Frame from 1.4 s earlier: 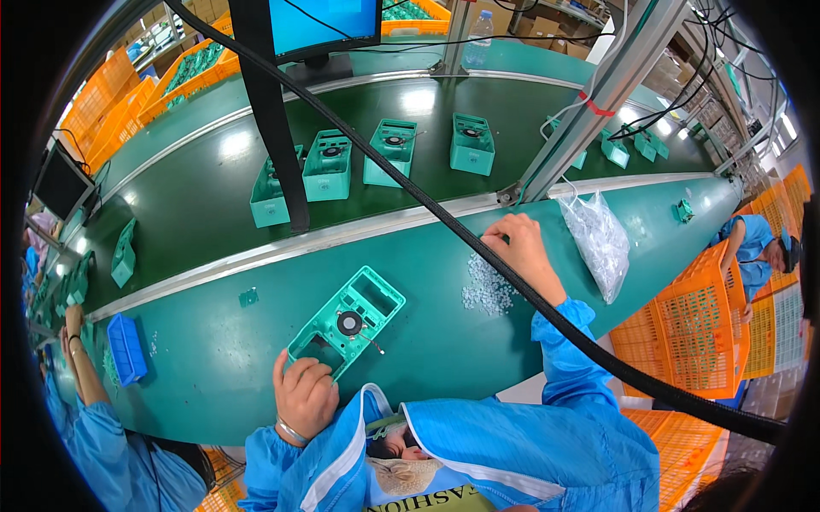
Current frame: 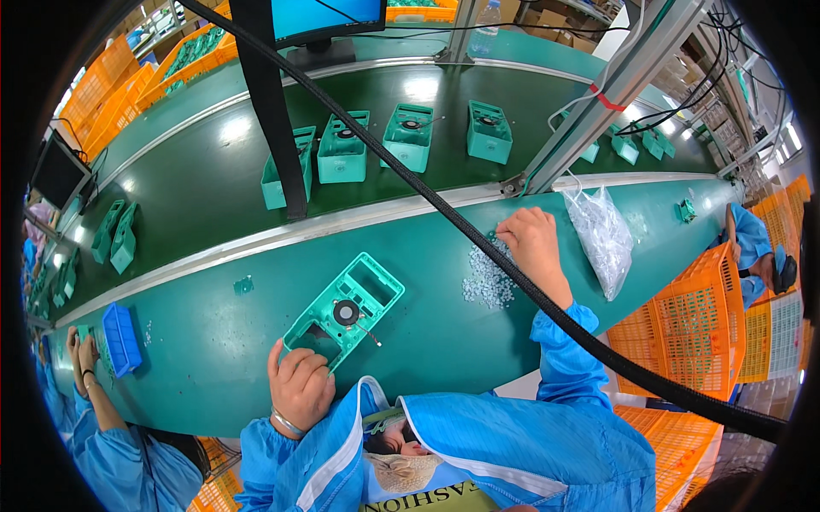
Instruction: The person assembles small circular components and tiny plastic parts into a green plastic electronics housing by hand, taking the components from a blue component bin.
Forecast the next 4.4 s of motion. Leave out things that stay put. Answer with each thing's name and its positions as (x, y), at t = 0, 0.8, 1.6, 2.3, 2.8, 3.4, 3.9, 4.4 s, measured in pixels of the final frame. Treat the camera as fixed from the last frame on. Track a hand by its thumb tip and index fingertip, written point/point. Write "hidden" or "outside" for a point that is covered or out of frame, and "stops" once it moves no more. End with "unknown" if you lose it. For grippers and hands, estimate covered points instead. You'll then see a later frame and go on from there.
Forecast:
green plastic housing with round speaker: hidden (342, 322) (340, 344) (336, 346) (340, 339) (343, 337) (339, 338) (331, 341)
right hand: (499, 235)/(501, 233) (478, 241)/(478, 239) (366, 298)/(364, 295) (368, 318)/(358, 304) (399, 305)/(379, 288) (492, 232)/(492, 228) (489, 232)/(488, 231) (384, 348)/(377, 345)

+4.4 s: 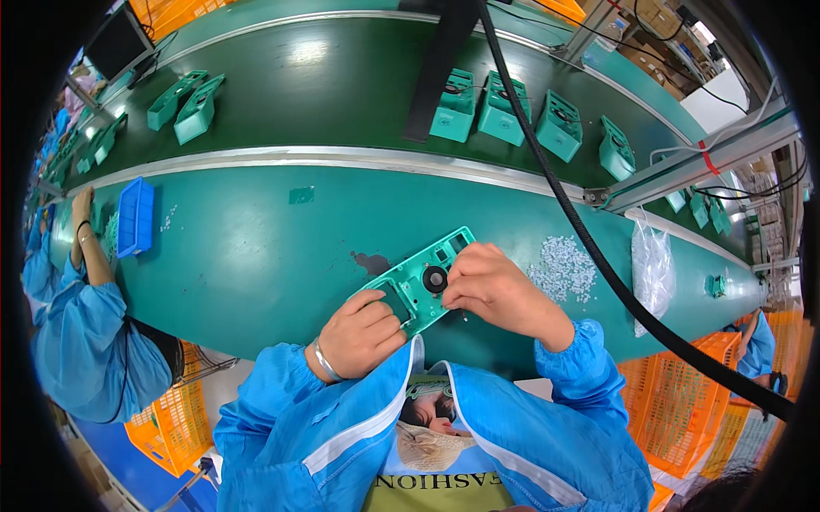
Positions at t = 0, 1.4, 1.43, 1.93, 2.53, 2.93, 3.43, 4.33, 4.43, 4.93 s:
green plastic housing with round speaker: (423, 283) (412, 287) (413, 288) (347, 95) (394, 85) stops
green plastic housing with round speaker: (197, 110) (197, 110) (197, 110) (197, 110) (192, 107) (219, 110) (367, 245) (375, 243) stops
left hand: (393, 343)/(392, 336) (392, 344)/(390, 338) (391, 344)/(388, 339) (357, 134)/(346, 134) (253, 97)/(233, 83) (257, 143)/(246, 138) (338, 305)/(334, 298) (343, 301)/(341, 294) stops
right hand: (455, 306)/(453, 301) (444, 308)/(442, 303) (444, 307)/(442, 302) (427, 325)/(421, 317) (424, 313)/(416, 308) (426, 311)/(418, 305) (505, 272)/(509, 266) (558, 227)/(563, 226) stops

